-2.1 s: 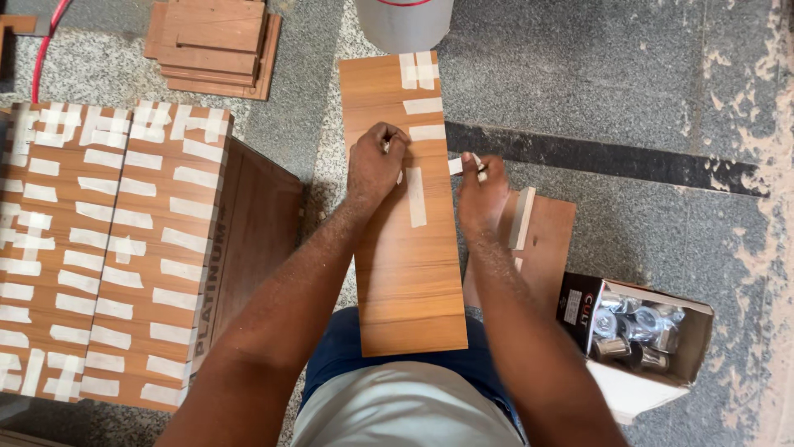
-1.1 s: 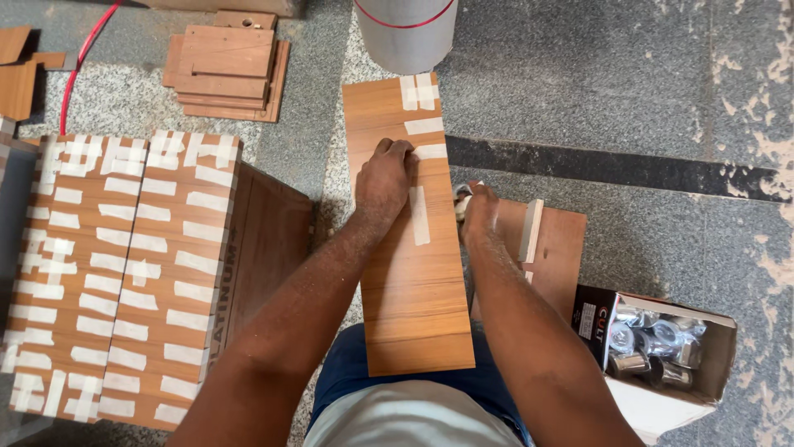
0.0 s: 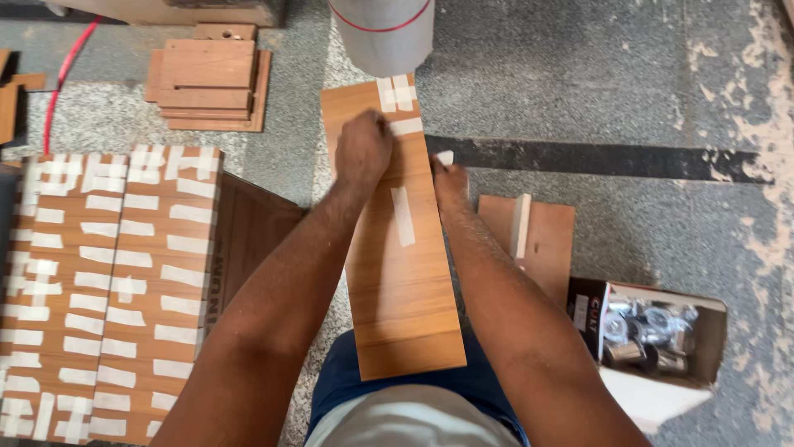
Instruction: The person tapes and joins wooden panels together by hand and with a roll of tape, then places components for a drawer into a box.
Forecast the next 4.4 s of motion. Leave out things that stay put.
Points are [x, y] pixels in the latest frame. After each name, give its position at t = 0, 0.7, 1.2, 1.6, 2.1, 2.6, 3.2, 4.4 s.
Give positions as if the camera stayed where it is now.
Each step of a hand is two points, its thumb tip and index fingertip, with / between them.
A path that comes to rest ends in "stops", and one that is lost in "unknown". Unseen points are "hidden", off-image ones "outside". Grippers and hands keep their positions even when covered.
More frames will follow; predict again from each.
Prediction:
crumpled wad of masking tape: [444, 159] [449, 164] [417, 142] [410, 132] [439, 134] [437, 140] [437, 108] [408, 105]
bunch of peeled masking tape strips: hidden hidden hidden hidden hidden [373, 115] hidden [376, 61]
left hand: [395, 130]/[395, 122] [381, 131]/[380, 125] [409, 123]/[398, 130] [387, 137]/[384, 130] [388, 105]/[385, 105] [385, 112]/[377, 111] [386, 106]/[374, 101] [374, 60]/[370, 60]
right hand: [436, 161]/[430, 169] [451, 153]/[441, 150] [401, 146]/[418, 124] [405, 147]/[417, 117] [436, 134]/[436, 139] [434, 150]/[430, 156] [434, 111]/[444, 102] [394, 111]/[420, 90]

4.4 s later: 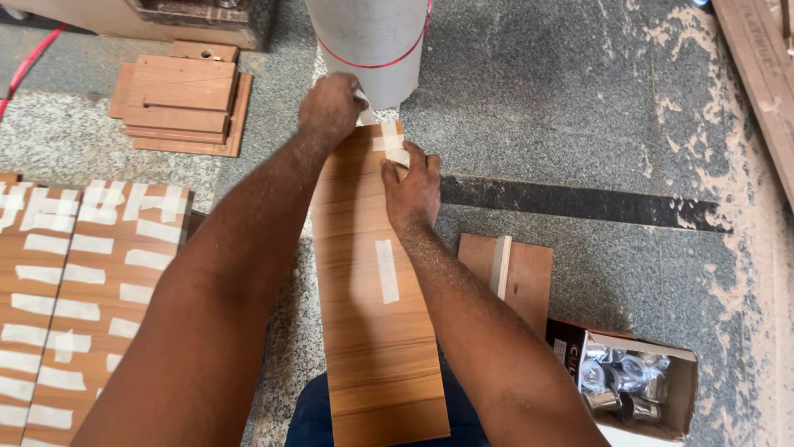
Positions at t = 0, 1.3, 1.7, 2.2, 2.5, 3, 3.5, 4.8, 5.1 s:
crumpled wad of masking tape: [397, 158] [426, 158] [421, 158] [420, 156] [418, 161] [417, 163] [418, 162] [422, 162] [421, 153]
bunch of peeled masking tape strips: [365, 107] hidden [396, 144] hidden hidden hidden [394, 78] [383, 164] [394, 172]
left hand: [363, 106]/[358, 105] [392, 163]/[376, 153] [399, 165]/[377, 151] [393, 158]/[389, 147] [383, 117]/[372, 87] [390, 129]/[375, 113] [379, 66]/[386, 78] [413, 142]/[391, 142] [418, 130]/[410, 138]
right hand: [382, 163]/[410, 142] [428, 162]/[432, 144] [421, 162]/[426, 147] [418, 161]/[425, 147] [411, 163]/[424, 149] [407, 168]/[421, 150] [409, 169]/[424, 151] [407, 171]/[432, 148] [415, 156]/[425, 141]

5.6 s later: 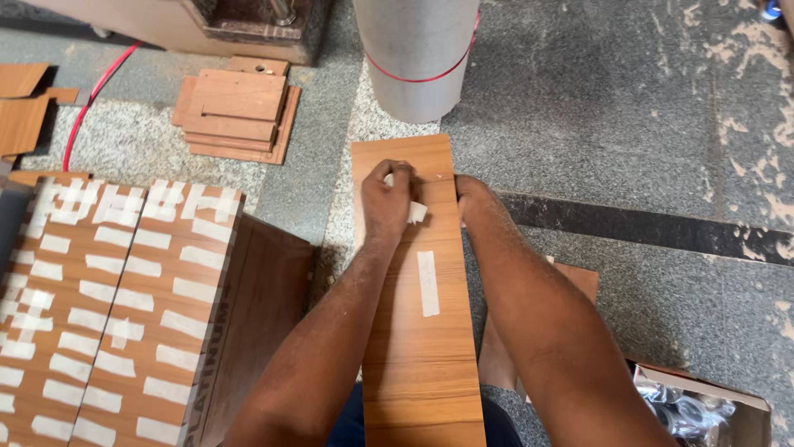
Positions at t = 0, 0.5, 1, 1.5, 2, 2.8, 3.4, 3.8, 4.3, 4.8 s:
crumpled wad of masking tape: [454, 158] [453, 153] [462, 156] [416, 197] [427, 199] [613, 207] [468, 206] [516, 211] [655, 204] [510, 254]
left hand: [405, 163]/[415, 170] [409, 163]/[415, 175] [386, 158]/[405, 165] [383, 137]/[396, 113] [376, 162]/[382, 121] [220, 192]/[221, 158] [380, 199]/[377, 168] [407, 245]/[376, 209] [408, 246]/[378, 209] [386, 259]/[348, 235]
right hand: [444, 176]/[431, 179] [455, 154]/[445, 145] [460, 165]/[465, 136] [441, 179]/[423, 150] [450, 168]/[428, 150] [665, 168]/[626, 182] [480, 194]/[465, 185] [509, 183]/[504, 184] [700, 167]/[700, 149] [505, 244]/[496, 228]

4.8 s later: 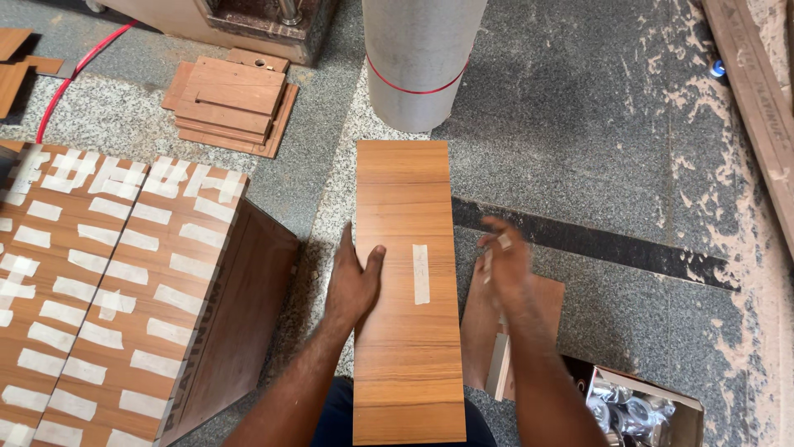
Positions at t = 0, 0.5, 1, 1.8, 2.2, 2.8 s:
long wood-grain laminated panel: [407, 287] [406, 287] [435, 292] [452, 281] [451, 281] [442, 267]
left hand: [383, 243]/[346, 218] [369, 248]/[350, 226] [400, 257]/[389, 228] [426, 320]/[377, 279] [420, 322]/[374, 282] [403, 308]/[369, 286]
right hand: [492, 240]/[485, 225] [444, 255]/[437, 263] [477, 276]/[466, 283] [461, 290]/[483, 293] [459, 288]/[477, 295] [452, 284]/[477, 285]

